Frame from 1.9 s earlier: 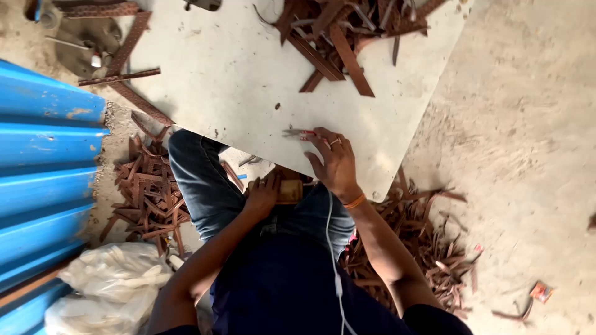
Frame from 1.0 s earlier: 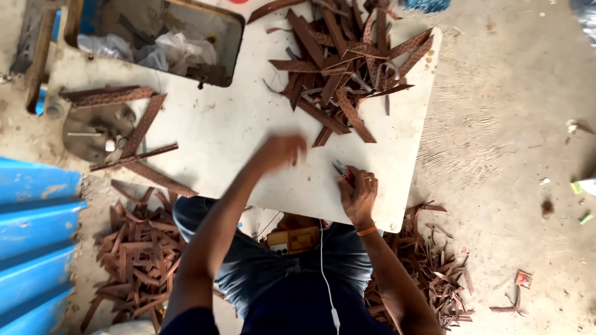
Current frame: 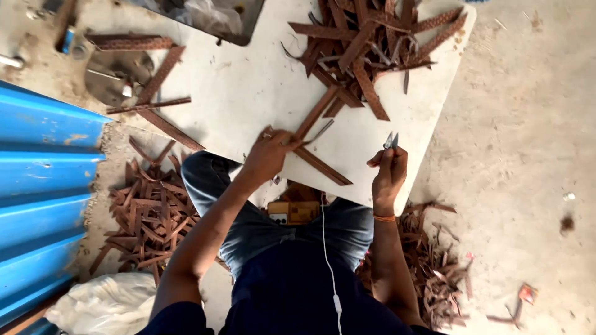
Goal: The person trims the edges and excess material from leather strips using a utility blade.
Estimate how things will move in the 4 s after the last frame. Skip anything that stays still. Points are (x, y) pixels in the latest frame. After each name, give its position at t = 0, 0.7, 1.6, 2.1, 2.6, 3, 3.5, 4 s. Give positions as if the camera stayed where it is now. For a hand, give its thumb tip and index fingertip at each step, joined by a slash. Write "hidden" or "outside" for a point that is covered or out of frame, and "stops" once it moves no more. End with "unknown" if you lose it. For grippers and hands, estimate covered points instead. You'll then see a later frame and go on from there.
red-handled thread snips: (391, 144) (340, 153) (331, 142) (317, 149) (314, 148) (311, 149) (317, 150) (310, 145)
V-shaped brown leather strap: (303, 140) (294, 140) (308, 130) stops
thin leather strip: (315, 136) (306, 143) (285, 127) (286, 126) (288, 125) (288, 128) (286, 126) (289, 130)
left hand: (284, 151)/(298, 142) (286, 149)/(290, 141) (302, 142)/(302, 139) (300, 138)/(300, 138) (302, 141)/(301, 140) (304, 153)/(303, 141) (299, 137)/(299, 138) (301, 156)/(302, 144)
right hand: (390, 150)/(385, 150) (330, 147)/(338, 136) (314, 143)/(319, 140) (314, 149)/(316, 139) (312, 148)/(312, 140) stops

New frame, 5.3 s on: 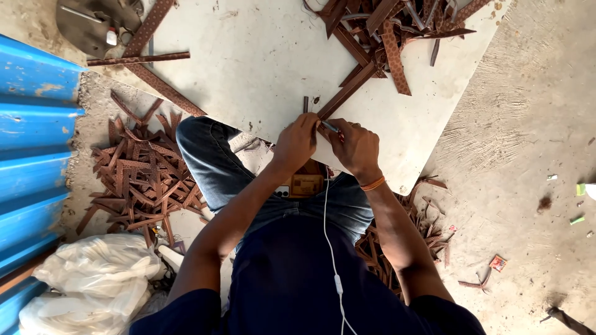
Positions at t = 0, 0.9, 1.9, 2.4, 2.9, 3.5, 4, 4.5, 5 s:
left hand: (316, 131)/(315, 119) (309, 117)/(308, 118) (317, 116)/(314, 115) (315, 120)/(313, 119) (314, 119)/(313, 119) (311, 116)/(307, 117) stops

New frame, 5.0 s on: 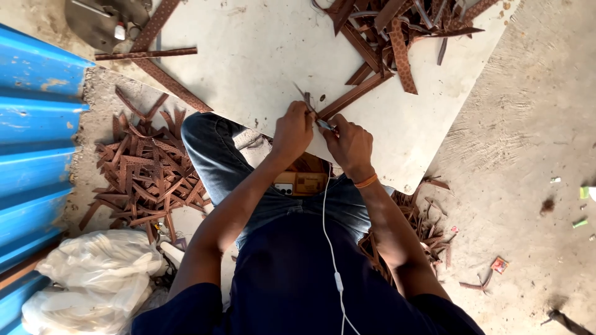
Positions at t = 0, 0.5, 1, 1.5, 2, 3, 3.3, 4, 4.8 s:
red-handled thread snips: (327, 126) (333, 129) (335, 128) (313, 144) (390, 51) (376, 131) (355, 125) (342, 128) (330, 133)
V-shaped brown leather strap: (330, 111) (326, 112) (332, 103) (265, 125) hidden hidden hidden hidden hidden
thin leather strip: (307, 100) (294, 107) (268, 145) hidden hidden hidden hidden hidden hidden
V-shaped brown leather strap: hidden hidden hidden hidden (378, 50) (317, 114) (316, 111) (322, 108) (327, 109)
thin leather strip: hidden hidden hidden hidden hidden (338, 108) (337, 109) (281, 128) (283, 120)
left hand: (312, 112)/(308, 111) (282, 112)/(284, 111) (270, 147)/(264, 144) (231, 129)/(248, 129) (251, 137)/(262, 134) (304, 120)/(316, 102) (315, 127)/(316, 118) (317, 124)/(312, 118) (313, 122)/(315, 119)
right hand: (323, 128)/(332, 125) (322, 132)/(337, 123) (330, 133)/(335, 124) (301, 146)/(302, 135) (380, 51)/(394, 40) (370, 125)/(373, 117) (341, 120)/(350, 118) (327, 127)/(333, 118) (330, 134)/(331, 125)

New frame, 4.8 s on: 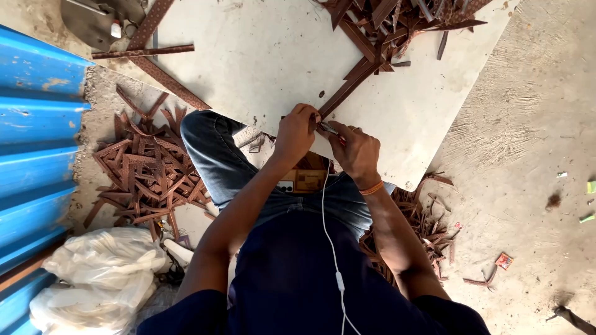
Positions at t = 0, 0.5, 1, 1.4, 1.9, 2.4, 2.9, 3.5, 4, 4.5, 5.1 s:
thin leather strip: (284, 118) (283, 118) (284, 119) (283, 120) (284, 120) (283, 122) (283, 122) (283, 124) (282, 123) (285, 123) (269, 135)

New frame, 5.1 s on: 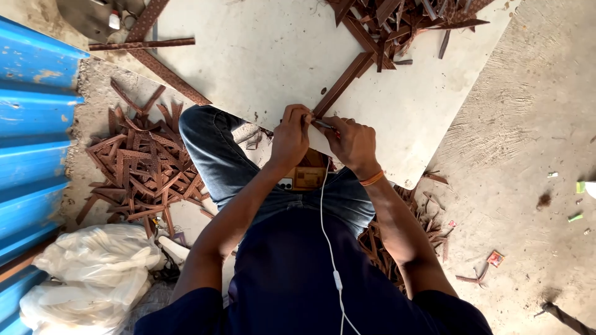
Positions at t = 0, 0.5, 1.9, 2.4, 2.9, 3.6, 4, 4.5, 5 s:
red-handled thread snips: (325, 126) (328, 125) (325, 128) (325, 126) (326, 127) (272, 176) (368, 64) (347, 122) (364, 130)
V-shaped brown leather strap: (323, 106) (325, 106) (326, 109) (325, 108) (327, 111) (228, 162) hidden hidden hidden
thin leather strip: (268, 133) (267, 133) (265, 131) (264, 131) (263, 131) (275, 141) (279, 145) hidden hidden
V-shaped brown leather strap: hidden hidden hidden hidden hidden hidden (365, 39) (312, 83) (316, 107)
left hand: (309, 117)/(308, 115) (304, 113)/(306, 113) (301, 119)/(300, 114) (296, 111)/(296, 111) (288, 107)/(293, 108) (279, 142)/(276, 137) (280, 152)/(283, 150) (302, 133)/(306, 130) (311, 122)/(310, 110)
right hand: (322, 128)/(326, 121) (324, 125)/(330, 119) (321, 130)/(326, 123) (320, 130)/(328, 122) (321, 128)/(330, 122) (256, 182)/(259, 159) (360, 59)/(372, 43) (341, 125)/(342, 112) (347, 130)/(355, 118)

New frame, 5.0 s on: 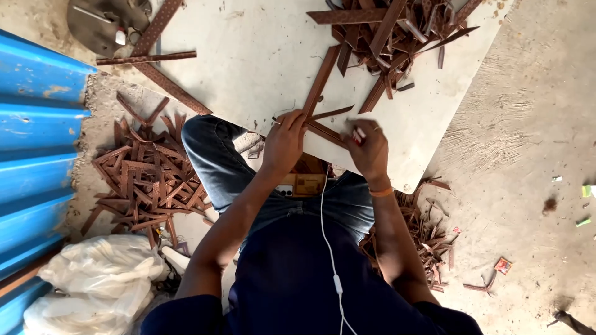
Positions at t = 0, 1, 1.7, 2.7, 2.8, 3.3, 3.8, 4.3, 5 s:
red-handled thread snips: (359, 135) (324, 130) (337, 133) (327, 131) stops
right hand: (341, 135)/(349, 124) (326, 132)/(329, 120) (326, 132)/(338, 124) (327, 134)/(328, 124) (328, 135)/(328, 124) (326, 133)/(326, 125) stops

